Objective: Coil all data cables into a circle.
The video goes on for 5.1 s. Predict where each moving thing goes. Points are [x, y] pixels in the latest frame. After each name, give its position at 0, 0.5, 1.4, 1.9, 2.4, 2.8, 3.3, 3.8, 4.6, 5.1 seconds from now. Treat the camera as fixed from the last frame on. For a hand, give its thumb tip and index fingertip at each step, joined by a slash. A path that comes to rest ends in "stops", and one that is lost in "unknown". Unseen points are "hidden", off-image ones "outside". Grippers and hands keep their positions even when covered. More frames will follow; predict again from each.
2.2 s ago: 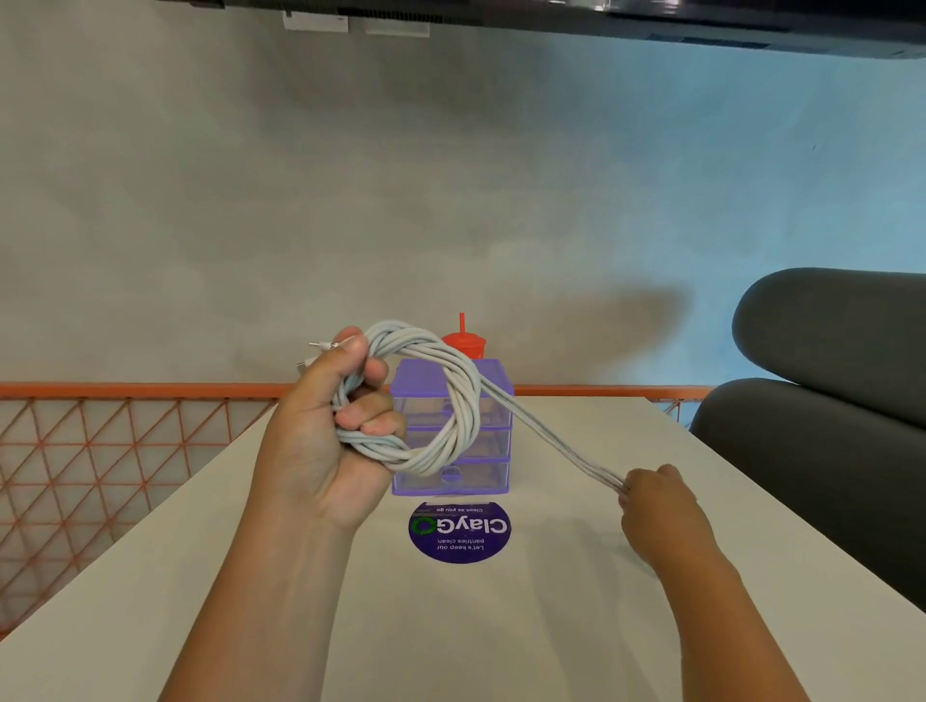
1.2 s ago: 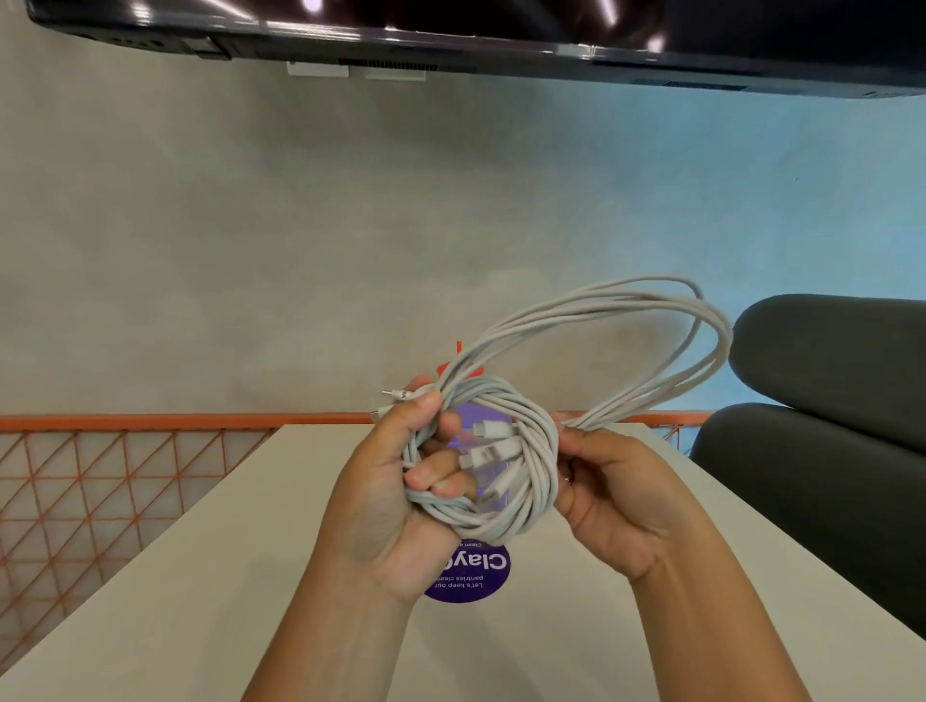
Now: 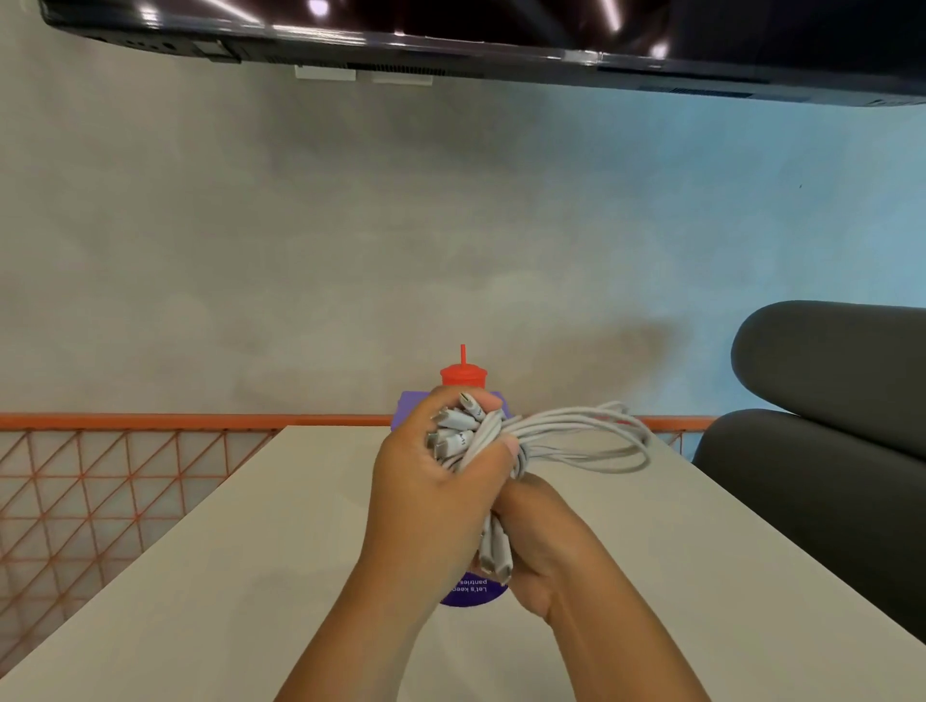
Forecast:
bundle of white data cables: [492, 449] [437, 458] [428, 469] [473, 488] [475, 494] [455, 527] [474, 548] [484, 477] [506, 513] [493, 529]
left hand: [512, 433]/[513, 416] [432, 431]/[430, 415] [399, 416]/[393, 404] [473, 426]/[475, 420] [474, 385]/[472, 428] [498, 444]/[480, 458] [484, 431]/[500, 482] [425, 391]/[477, 453] [487, 429]/[509, 488] [476, 472]/[505, 508]
right hand: [444, 476]/[425, 465] [468, 549]/[442, 462] [541, 513]/[491, 436] [487, 441]/[474, 361] [452, 476]/[440, 465] [469, 472]/[467, 498] [462, 532]/[422, 440] [491, 426]/[479, 387] [513, 420]/[465, 373] [497, 466]/[486, 423]

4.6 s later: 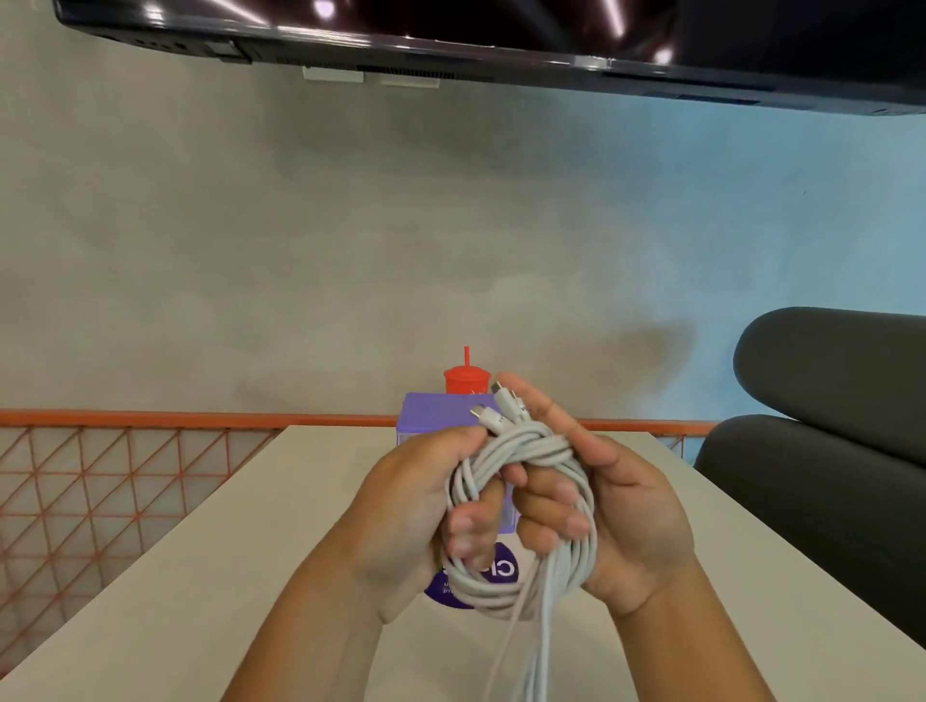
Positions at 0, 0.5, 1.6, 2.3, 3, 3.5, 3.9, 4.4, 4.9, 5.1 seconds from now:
bundle of white data cables: [518, 515] [503, 531] [509, 526] [518, 521] [518, 504] [516, 538] [487, 492] [524, 492] [497, 498] [480, 497]
left hand: [499, 431]/[522, 490] [486, 474]/[516, 510] [543, 472]/[566, 504] [553, 467]/[519, 495] [537, 421]/[508, 478] [543, 472]/[552, 439] [441, 387]/[462, 433] [490, 395]/[516, 407] [474, 386]/[476, 415] [449, 386]/[448, 423]
right hand: [526, 423]/[476, 375] [506, 468]/[495, 426] [514, 448]/[508, 409] [519, 460]/[487, 474] [524, 433]/[518, 415] [497, 464]/[482, 454] [488, 424]/[483, 399] [535, 418]/[484, 424] [510, 408]/[497, 389] [458, 440]/[468, 408]

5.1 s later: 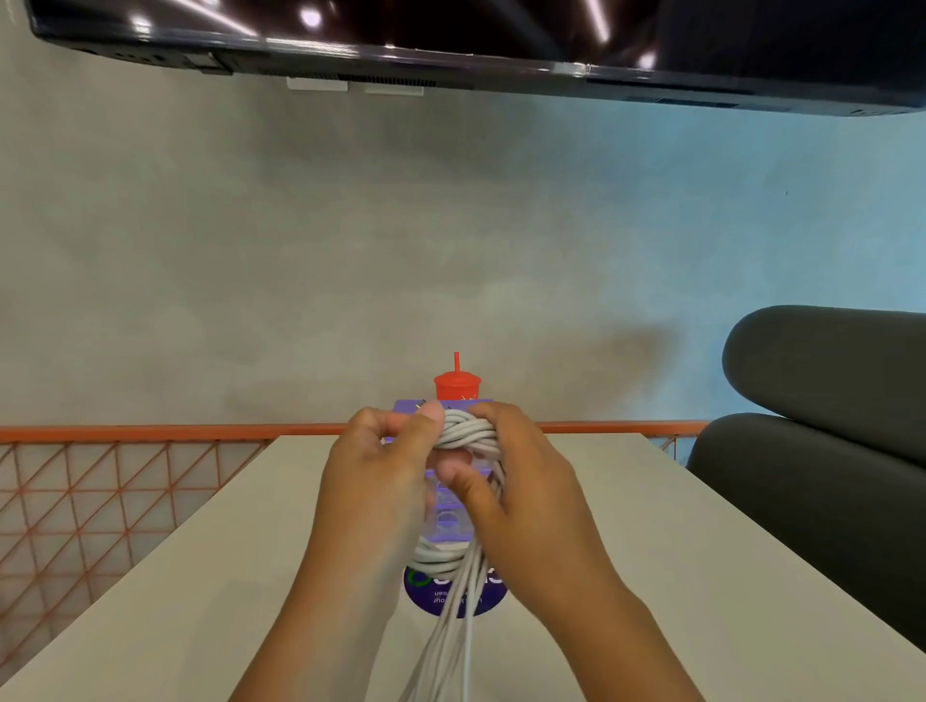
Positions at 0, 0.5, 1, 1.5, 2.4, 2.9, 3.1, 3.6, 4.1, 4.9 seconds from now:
bundle of white data cables: [460, 507] [531, 531] [492, 527] [507, 542] [544, 548] [563, 538] [564, 528] [544, 558] [509, 494] [499, 483]
left hand: [428, 394]/[427, 432] [533, 425]/[528, 446] [471, 409]/[504, 509] [462, 419]/[504, 528] [537, 467]/[535, 504] [612, 509]/[572, 468] [649, 546]/[576, 497] [562, 476]/[535, 536] [475, 405]/[503, 442] [482, 410]/[513, 453]
right hand: [438, 449]/[448, 416] [491, 509]/[484, 498] [498, 480]/[455, 418] [503, 520]/[473, 389] [515, 404]/[494, 391] [547, 421]/[515, 425] [549, 421]/[517, 422] [523, 424]/[490, 443] [517, 415]/[508, 429] [497, 439]/[476, 419]

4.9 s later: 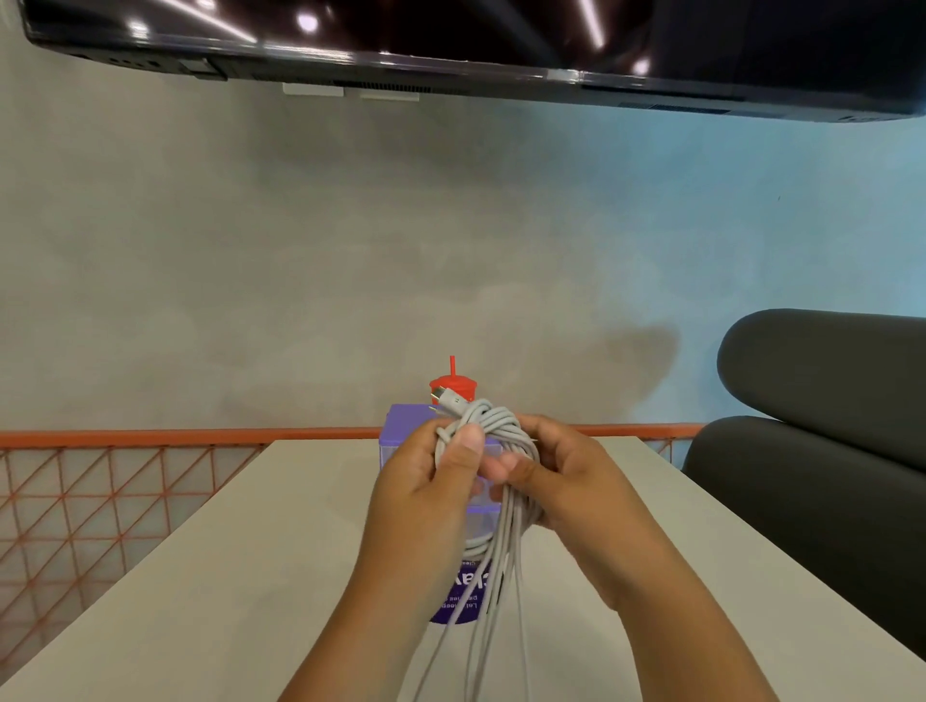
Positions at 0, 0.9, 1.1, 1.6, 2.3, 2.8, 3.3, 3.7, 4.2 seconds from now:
bundle of white data cables: [492, 489] [486, 454] [497, 455] [469, 493] [394, 463] [478, 480] [466, 574] [459, 518] [475, 500]
left hand: [474, 416]/[505, 459] [387, 385]/[492, 434] [463, 434]/[508, 440] [494, 436]/[506, 451] [361, 394]/[368, 444] [482, 501]/[416, 379] [530, 542]/[490, 527] [476, 419]/[444, 474] [478, 397]/[446, 468]
right hand: [490, 445]/[469, 425] [521, 420]/[482, 379] [529, 417]/[490, 380] [463, 448]/[447, 410] [465, 477]/[456, 517] [534, 435]/[541, 490] [504, 467]/[525, 511] [528, 462]/[507, 497] [540, 490]/[534, 480]

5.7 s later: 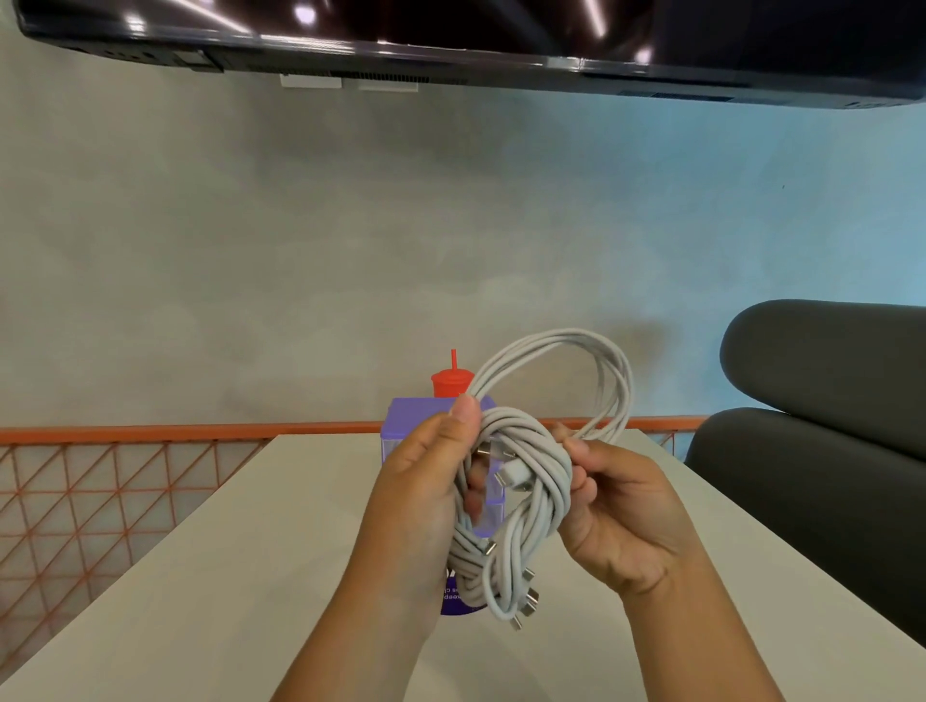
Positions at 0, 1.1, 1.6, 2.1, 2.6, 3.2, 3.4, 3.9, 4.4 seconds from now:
bundle of white data cables: [521, 485] [512, 475] [468, 459] [472, 451] [362, 475] [452, 504] [459, 524] [458, 526] [498, 545]
left hand: [484, 395]/[522, 437] [478, 415]/[496, 461] [462, 412]/[439, 448] [491, 444]/[454, 458] [347, 405]/[332, 459] [458, 440]/[436, 465] [488, 456]/[451, 497] [476, 444]/[454, 471] [532, 462]/[520, 487]
right hand: [534, 455]/[516, 441] [534, 419]/[466, 412] [441, 449]/[415, 415] [451, 489]/[470, 424] [593, 547]/[524, 513] [439, 487]/[426, 370] [466, 470]/[441, 420] [429, 499]/[419, 472] [477, 531]/[454, 518]

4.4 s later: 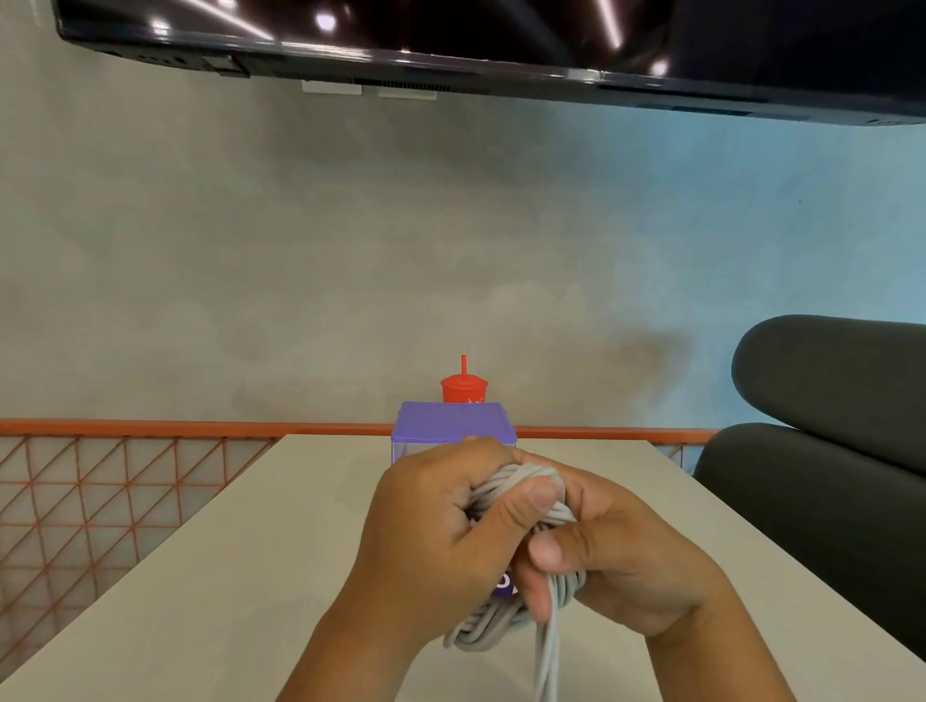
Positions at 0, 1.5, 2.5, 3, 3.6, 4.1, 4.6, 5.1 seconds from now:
bundle of white data cables: [518, 553] [487, 517] [485, 516] [471, 502] [477, 526] [498, 546] [477, 518] [467, 500]
left hand: [554, 471]/[538, 496] [462, 421]/[484, 508] [539, 432]/[485, 473] [501, 411]/[452, 465] [490, 423]/[487, 495] [548, 460]/[535, 496] [509, 421]/[484, 467] [491, 403]/[477, 452]
right hand: [499, 539]/[475, 524] [530, 415]/[482, 483] [488, 484]/[477, 403] [458, 491]/[467, 465] [471, 467]/[469, 390] [494, 506]/[463, 493] [477, 492]/[464, 425] [473, 469]/[471, 495]

